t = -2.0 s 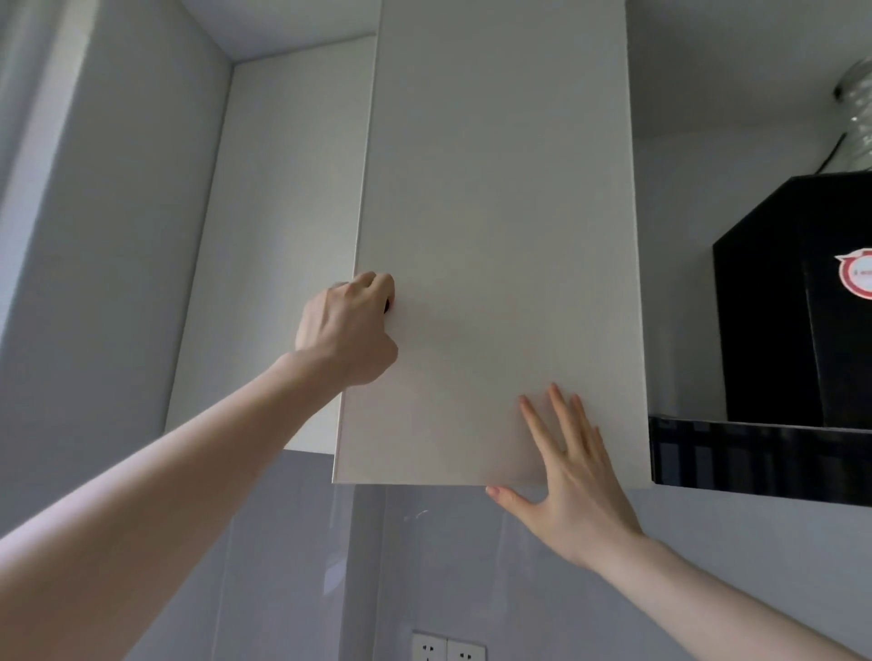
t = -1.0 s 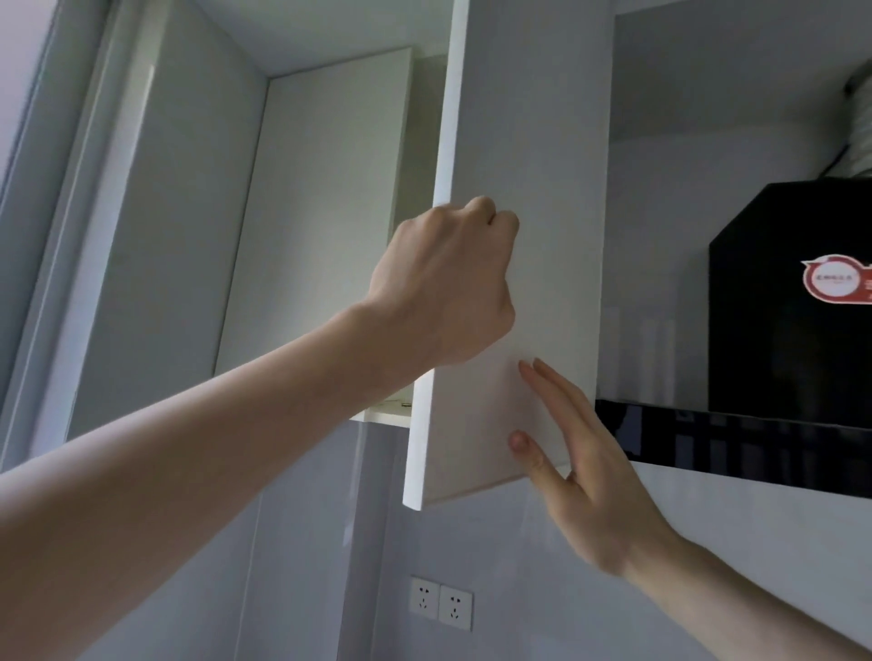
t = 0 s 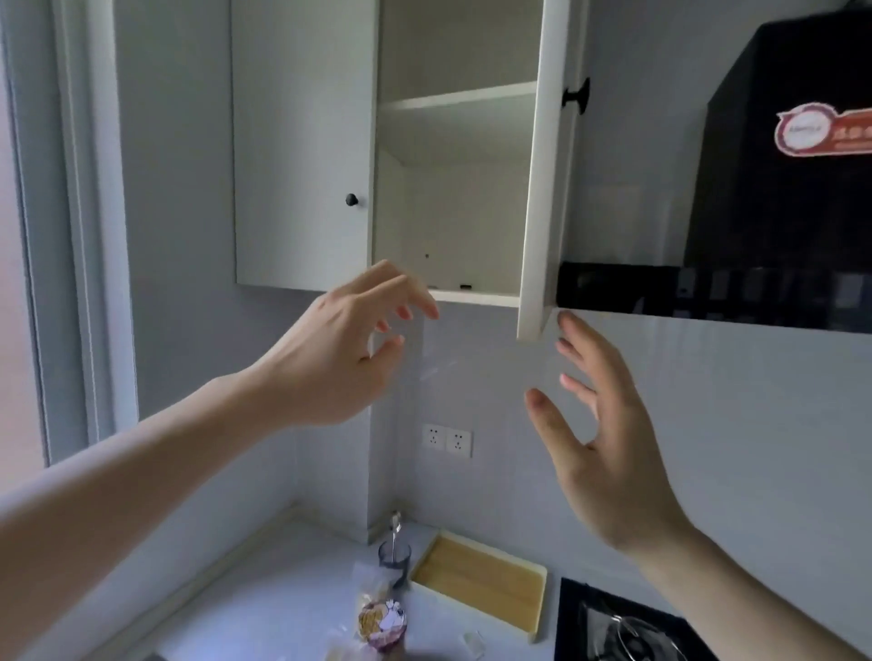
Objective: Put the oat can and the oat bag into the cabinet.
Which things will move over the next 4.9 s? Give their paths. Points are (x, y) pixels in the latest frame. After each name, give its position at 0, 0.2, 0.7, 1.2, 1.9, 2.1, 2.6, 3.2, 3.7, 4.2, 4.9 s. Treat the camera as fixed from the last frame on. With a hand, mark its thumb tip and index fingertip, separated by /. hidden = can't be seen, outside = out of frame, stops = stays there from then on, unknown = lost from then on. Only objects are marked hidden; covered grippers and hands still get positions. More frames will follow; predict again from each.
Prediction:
clear zip bag of oats: (347, 649) (347, 649) (347, 649) (347, 649) (301, 597) (295, 588) (285, 433) (365, 321) (391, 265) (435, 247) (435, 274)
left hand: (387, 335)/(434, 318) (357, 486)/(401, 466) outside/(309, 659) outside/(315, 632) outside (339, 652)/(333, 650) (333, 475)/(319, 470) (369, 267)/(366, 271) (395, 208)/(390, 214) (371, 262)/(351, 219) (367, 264)/(349, 226)
right hand: (534, 396)/(559, 321) (492, 521)/(503, 452) outside/(401, 648) outside/(378, 648) outside/(375, 657) outside/(374, 647) (373, 474)/(372, 480) (408, 281)/(408, 292) (389, 260)/(402, 258) (432, 238)/(453, 241) (442, 263)/(448, 280)

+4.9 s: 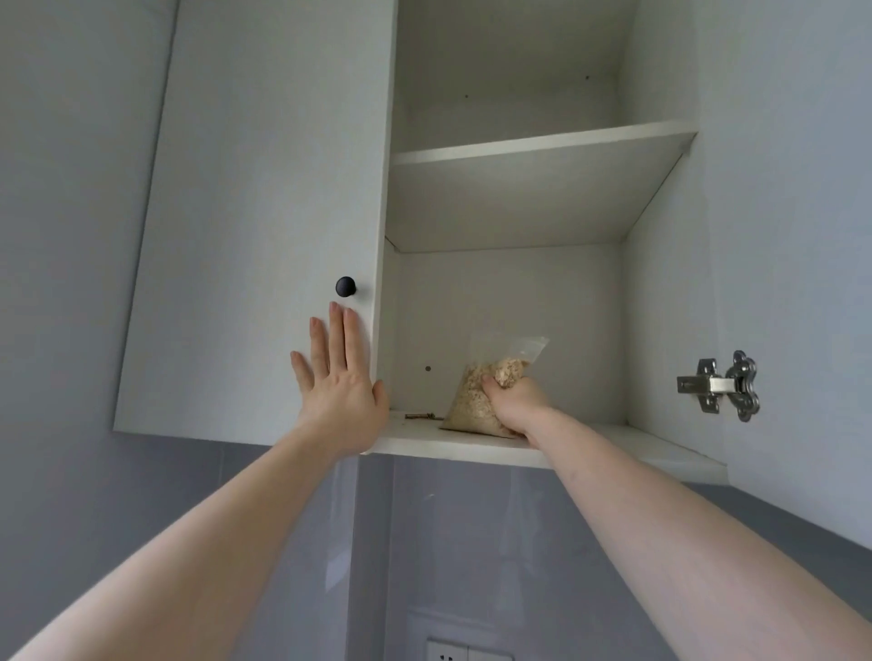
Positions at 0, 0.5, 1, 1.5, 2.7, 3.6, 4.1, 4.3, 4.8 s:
clear zip bag of oats: (486, 395) (481, 420) (477, 417) (494, 428) stops
oat jar with pink cartoon lid: hidden hidden hidden hidden outside outside outside outside (475, 436)
left hand: (371, 380)/(342, 315) (373, 387)/(342, 322) (375, 380)/(339, 319) (352, 513)/(363, 430) outside outside outside outside (459, 400)/(457, 388)
right hand: (486, 373)/(494, 400) (480, 394)/(518, 400) (479, 421)/(506, 410) (484, 510)/(473, 468) outside outside outside outside (522, 392)/(502, 379)

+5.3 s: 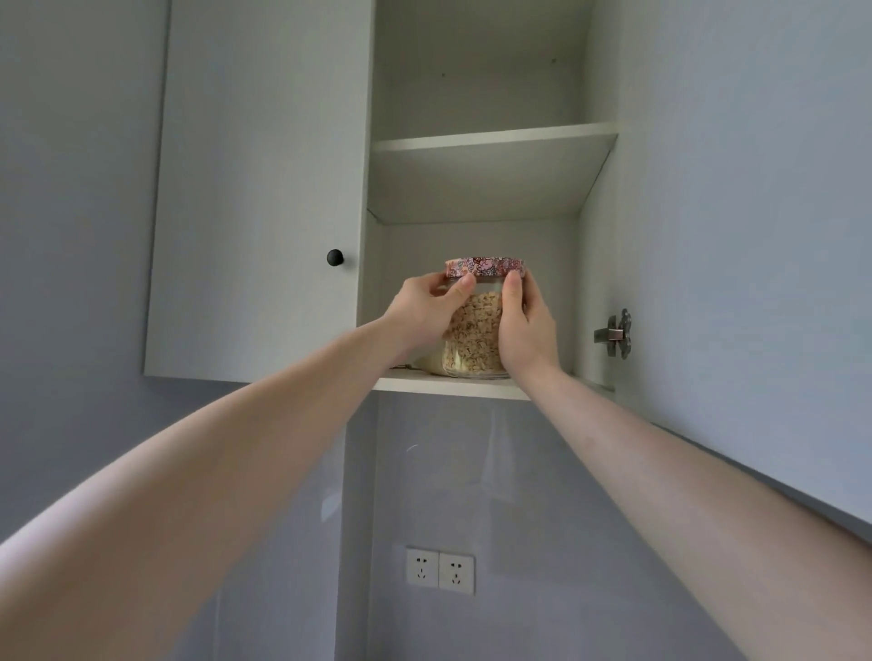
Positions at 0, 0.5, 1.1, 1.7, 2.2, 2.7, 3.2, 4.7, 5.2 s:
oat jar with pink cartoon lid: (480, 318) (505, 333) (498, 338) (494, 339) (496, 336) stops
left hand: (471, 274)/(468, 287) (500, 292)/(492, 307) (498, 311)/(479, 284) (490, 317)/(475, 289) (459, 349)/(462, 325) (414, 511)/(428, 465) outside outside outside
right hand: (516, 271)/(509, 263) (539, 293)/(527, 295) (521, 318)/(526, 316) (506, 344)/(521, 322) (509, 352)/(523, 339) (466, 461)/(464, 428) outside outside outside

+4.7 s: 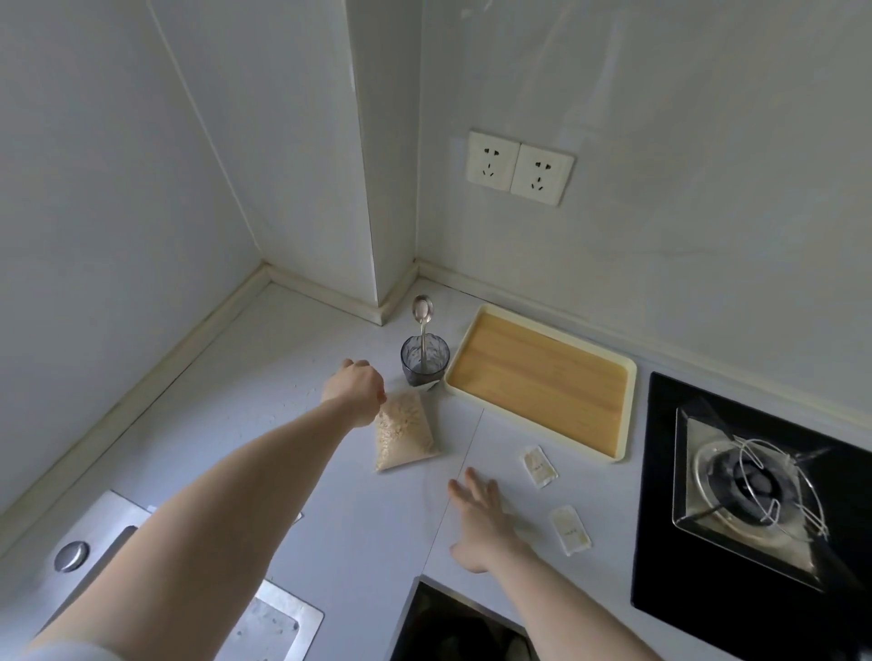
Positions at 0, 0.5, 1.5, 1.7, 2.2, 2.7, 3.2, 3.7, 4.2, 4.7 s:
clear zip bag of oats: (403, 429) (392, 481) hidden hidden hidden hidden hidden hidden hidden hidden
left hand: (383, 390)/(379, 394) (379, 443)/(379, 448) unknown
right hand: (470, 535)/(453, 476) (442, 512)/(464, 465) unknown

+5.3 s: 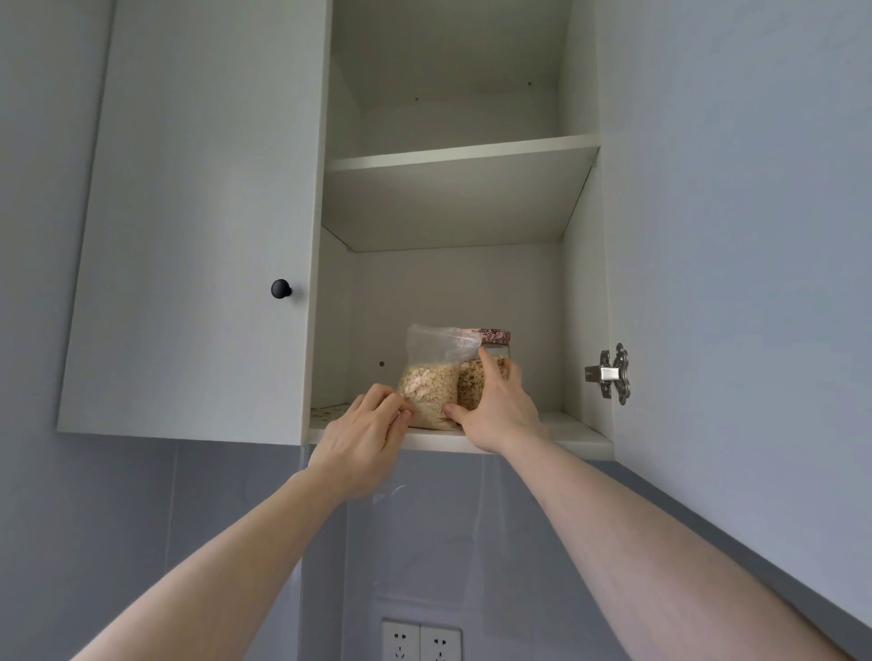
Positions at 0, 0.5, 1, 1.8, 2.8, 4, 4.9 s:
white cabinet door with black knob: (744, 259) (744, 259) (744, 259) (744, 259) (809, 80) (466, 208) (479, 269)
left hand: (405, 409)/(408, 416) (385, 474)/(397, 408) (394, 500)/(393, 415) (671, 585)/(645, 392) unknown
right hand: (445, 403)/(483, 345) (450, 396)/(484, 347) (441, 472)/(462, 423) outside/(569, 657) outside (540, 475)/(537, 376) (512, 456)/(529, 383)

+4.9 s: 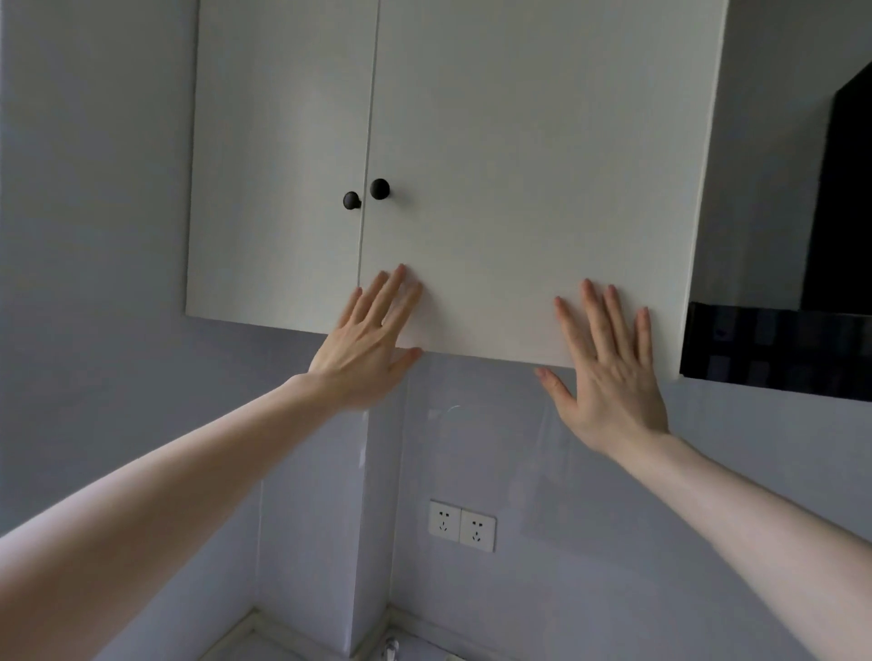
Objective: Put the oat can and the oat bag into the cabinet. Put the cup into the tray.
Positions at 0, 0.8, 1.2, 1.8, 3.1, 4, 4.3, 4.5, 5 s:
white cabinet door with black knob: (534, 184) (541, 211) (533, 250) hidden hidden hidden hidden hidden hidden
left hand: (417, 343)/(414, 280) (427, 386)/(429, 316) (413, 467)/(433, 382) outside outside unknown
right hand: (548, 363)/(573, 299) (537, 373)/(564, 310) (520, 431)/(538, 371) outside outside unknown

